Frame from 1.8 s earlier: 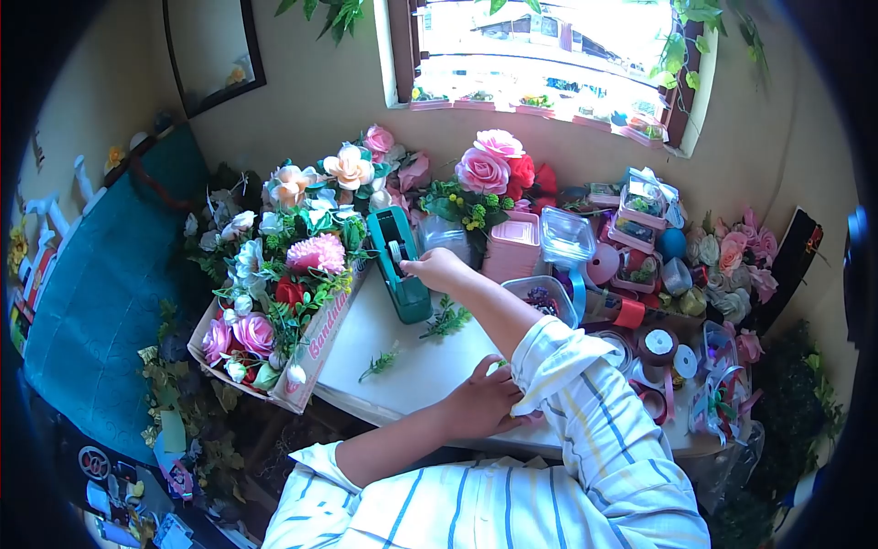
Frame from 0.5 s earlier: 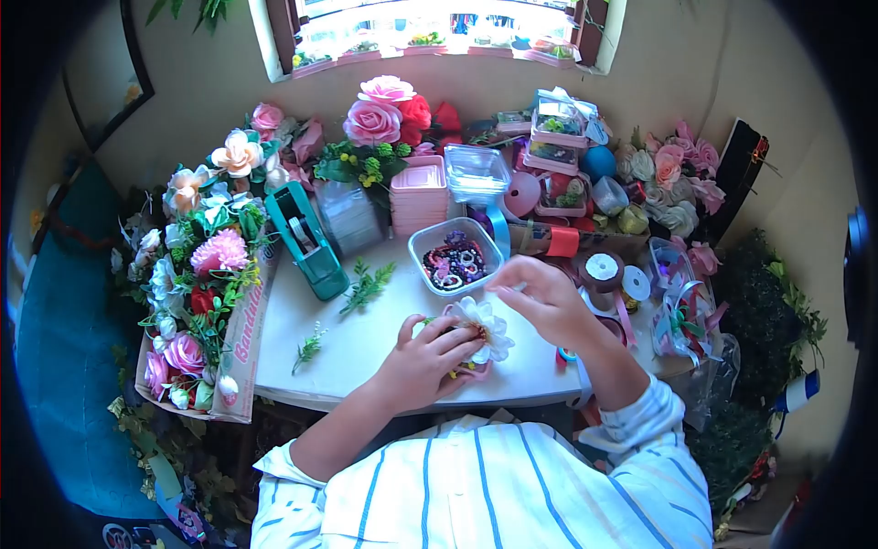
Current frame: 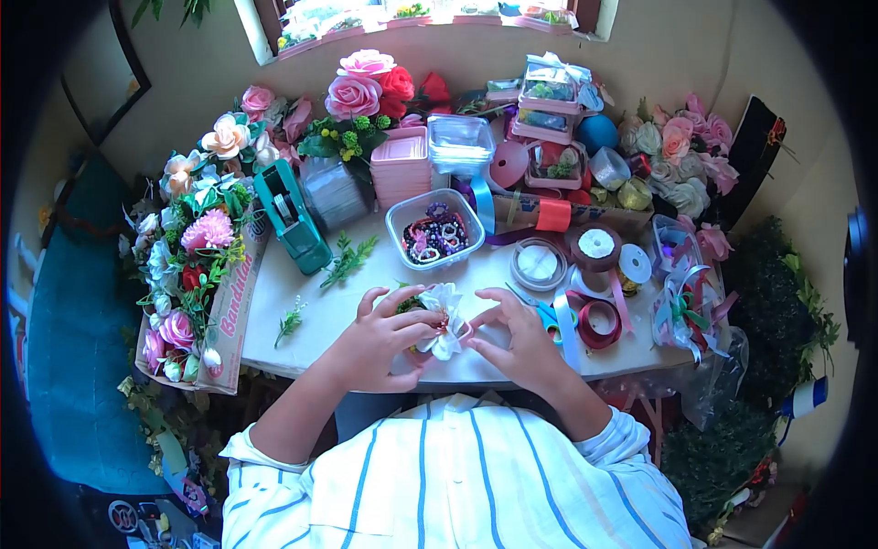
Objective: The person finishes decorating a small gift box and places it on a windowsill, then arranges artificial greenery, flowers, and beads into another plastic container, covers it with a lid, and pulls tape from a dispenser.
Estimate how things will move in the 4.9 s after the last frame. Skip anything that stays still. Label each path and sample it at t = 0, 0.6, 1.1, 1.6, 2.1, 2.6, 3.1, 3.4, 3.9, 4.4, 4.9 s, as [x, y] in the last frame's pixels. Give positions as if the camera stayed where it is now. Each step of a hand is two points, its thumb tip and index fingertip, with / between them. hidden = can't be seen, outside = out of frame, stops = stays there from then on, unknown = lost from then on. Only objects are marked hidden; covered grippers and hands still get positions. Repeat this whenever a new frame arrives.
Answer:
pink plastic tray with greenery: [423, 349] [443, 343] [444, 344] [441, 346] [431, 342] [438, 347] [436, 346] [435, 345] [433, 346] [439, 345] [432, 341]
left hand: [424, 371]/[434, 338] [437, 341]/[436, 330] stops
right hand: [476, 343]/[480, 294] [487, 330]/[484, 320] [485, 341]/[480, 309] [468, 338]/[457, 327] [458, 338]/[447, 326] [458, 335]/[436, 332] [461, 342]/[446, 341] [459, 339]/[444, 336] [446, 345]/[432, 325] [460, 329]/[460, 287] [453, 345]/[450, 310]

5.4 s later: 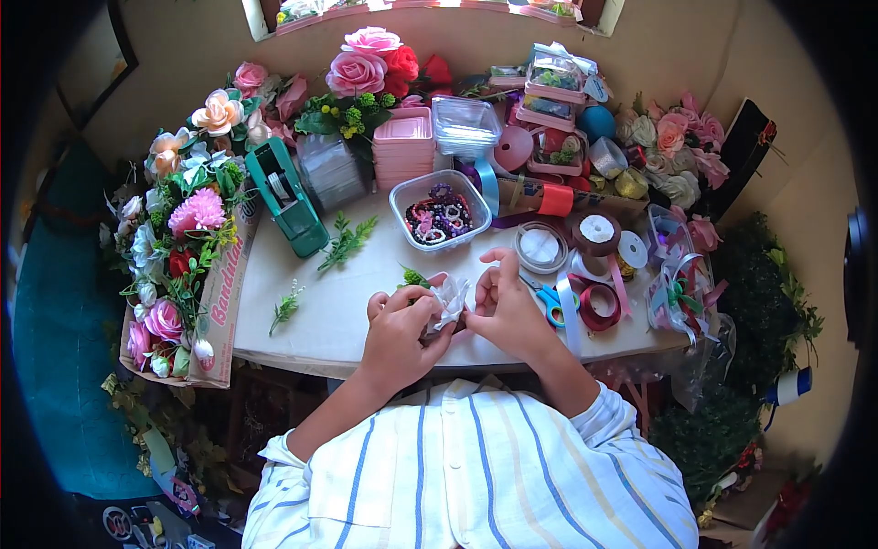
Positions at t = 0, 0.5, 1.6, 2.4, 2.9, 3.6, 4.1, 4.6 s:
pink plastic tray with greenery: [447, 329] [441, 326] [425, 320] [444, 337] [458, 329] stops
white artificial flower: [446, 302] [449, 302] [457, 283] stops
left hand: [449, 331]/[437, 314] [450, 337]/[444, 322] [394, 326]/[379, 287] [370, 328]/[367, 313] [390, 331]/[386, 303] [389, 316]/[387, 290] [382, 309]/[382, 294] [397, 316]/[394, 301]
right hand: [467, 315]/[482, 263] [467, 323]/[466, 259] [475, 342]/[478, 278] [479, 365]/[487, 252] [505, 313]/[488, 222] [499, 248]/[490, 234] [457, 205]/[449, 204] [463, 246]/[451, 227]

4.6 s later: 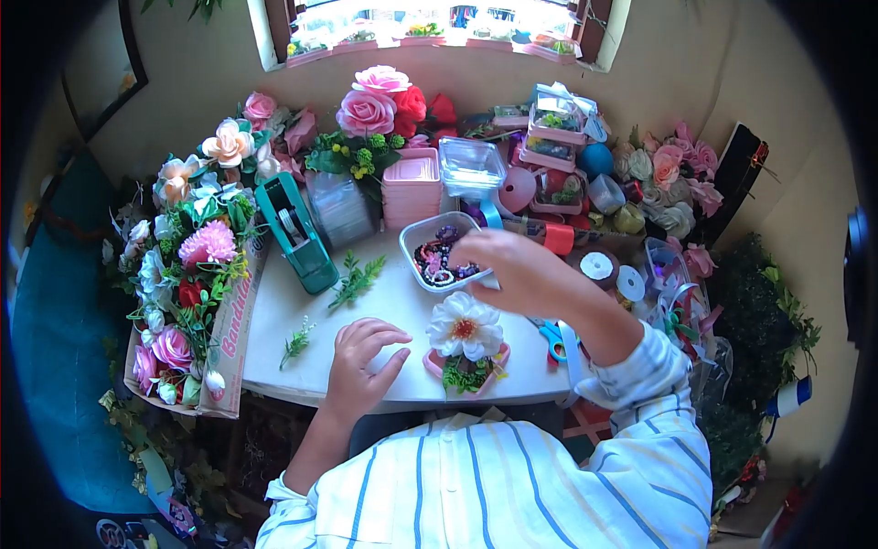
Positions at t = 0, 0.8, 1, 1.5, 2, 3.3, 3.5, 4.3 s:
dark beaded bracelet: hidden hidden hidden hidden [438, 263] [474, 352] [476, 347] [486, 351]
left hand: [408, 354]/[406, 340] [453, 379]/[449, 368] [455, 371]/[457, 354] [442, 372]/[448, 353] [424, 359]/[433, 352] [454, 383]/[460, 359] [457, 388]/[465, 357] [403, 354]/[419, 349]
right hand: [472, 288]/[460, 270] [486, 363]/[477, 351] [484, 361]/[476, 350] [453, 259]/[451, 249] [441, 266]/[427, 261] [500, 375]/[489, 364] [504, 366]/[497, 357] [487, 252]/[479, 234]

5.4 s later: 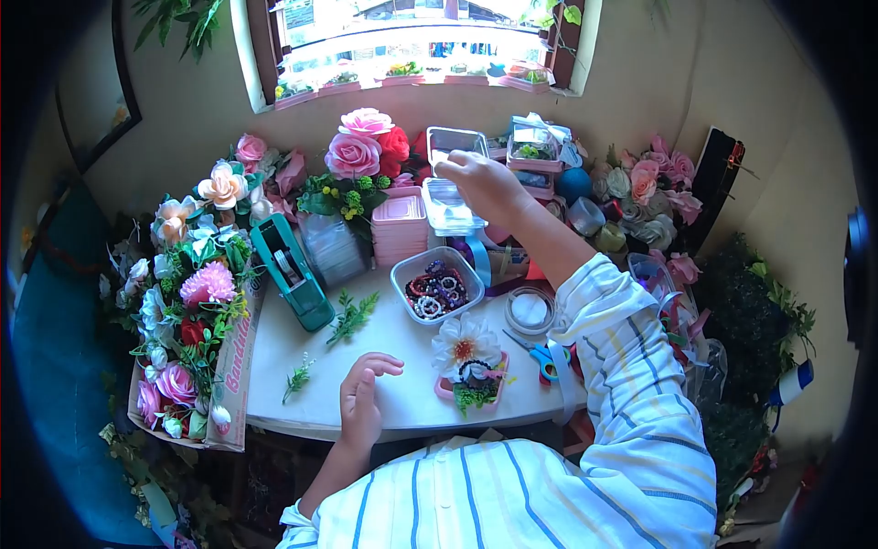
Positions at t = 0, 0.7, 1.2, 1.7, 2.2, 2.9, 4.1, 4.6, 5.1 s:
pink plastic tray with greenery: [471, 383] [471, 383] [483, 388] [485, 400] [481, 406] [486, 403] [485, 395] [491, 394] [500, 392]
clear plastic lid: [457, 148] [532, 385] [539, 395] [490, 341] [454, 364] [460, 380] [469, 382] [472, 385] [478, 385]
left hand: [370, 370]/[397, 374] [445, 411]/[427, 346] [453, 408]/[431, 335] [461, 418]/[427, 348] [457, 429]/[434, 351] [472, 424]/[440, 326] [468, 429]/[451, 347] [472, 429]/[462, 355] [476, 429]/[468, 355]
right hand: [458, 184]/[440, 175] [533, 425]/[542, 342] [536, 432]/[553, 362] [489, 356]/[489, 298] [451, 377]/[452, 325] [464, 406]/[453, 360] [490, 421]/[498, 408] [501, 421]/[510, 407] [523, 396]/[525, 378]

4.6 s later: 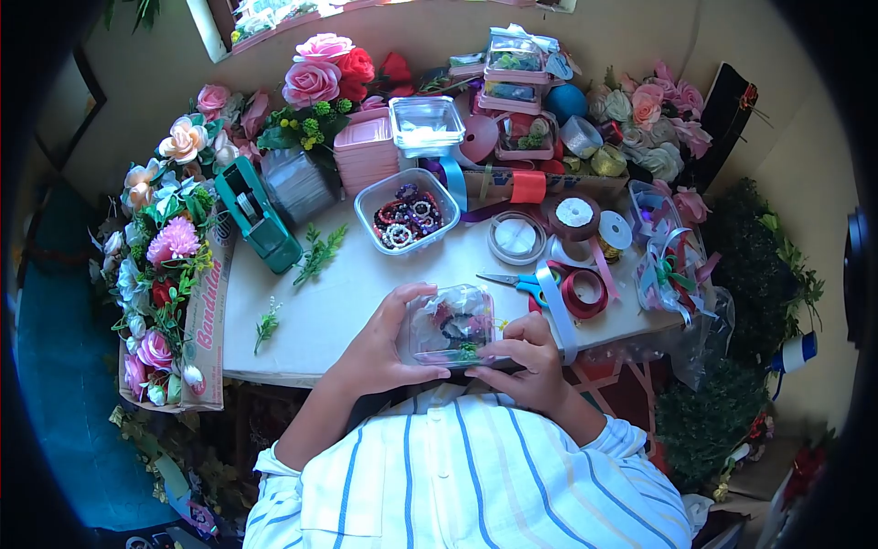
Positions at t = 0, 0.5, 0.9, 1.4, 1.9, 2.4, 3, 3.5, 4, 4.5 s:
clear plastic lid: [447, 324] [454, 325] [453, 325] [455, 325] [463, 327] [466, 328] [482, 331] [478, 325] [474, 323] [465, 324]
left hand: [446, 376]/[432, 290] [452, 376]/[439, 289] [454, 375]/[442, 289] [453, 375]/[443, 289] [453, 373]/[446, 288] [459, 380]/[445, 285] [458, 381]/[442, 280] [446, 364]/[447, 291] [446, 364]/[454, 294] [410, 331]/[409, 279]
right hand: [480, 367]/[489, 351] [506, 337]/[508, 317] [498, 339]/[495, 325] [501, 337]/[510, 321] [492, 366]/[480, 282] [494, 375]/[480, 302] [500, 376]/[517, 312] [488, 368]/[493, 288] [489, 368]/[481, 278] [485, 368]/[473, 283]

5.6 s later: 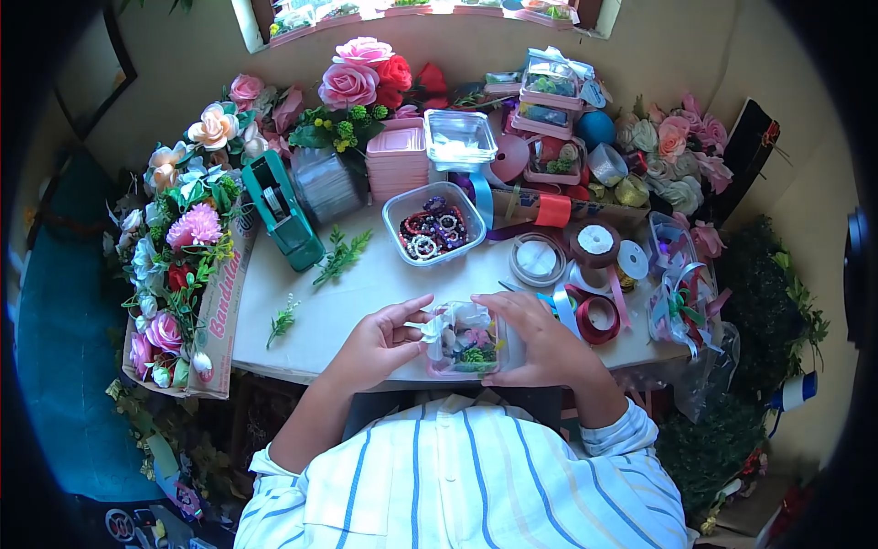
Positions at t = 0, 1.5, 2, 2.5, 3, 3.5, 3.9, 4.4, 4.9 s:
left hand: [423, 347]/[433, 300] [416, 342]/[426, 305] [441, 388]/[443, 303] [432, 382]/[436, 303] [433, 381]/[438, 297] [434, 374]/[435, 293] [433, 378]/[432, 294] stops
right hand: [491, 382]/[478, 299] [488, 384]/[472, 301] [485, 384]/[467, 304] [478, 386]/[471, 299] [479, 386]/[480, 298] [477, 377]/[482, 301] [476, 379]/[481, 302] [476, 382]/[481, 303] [475, 393]/[481, 300]

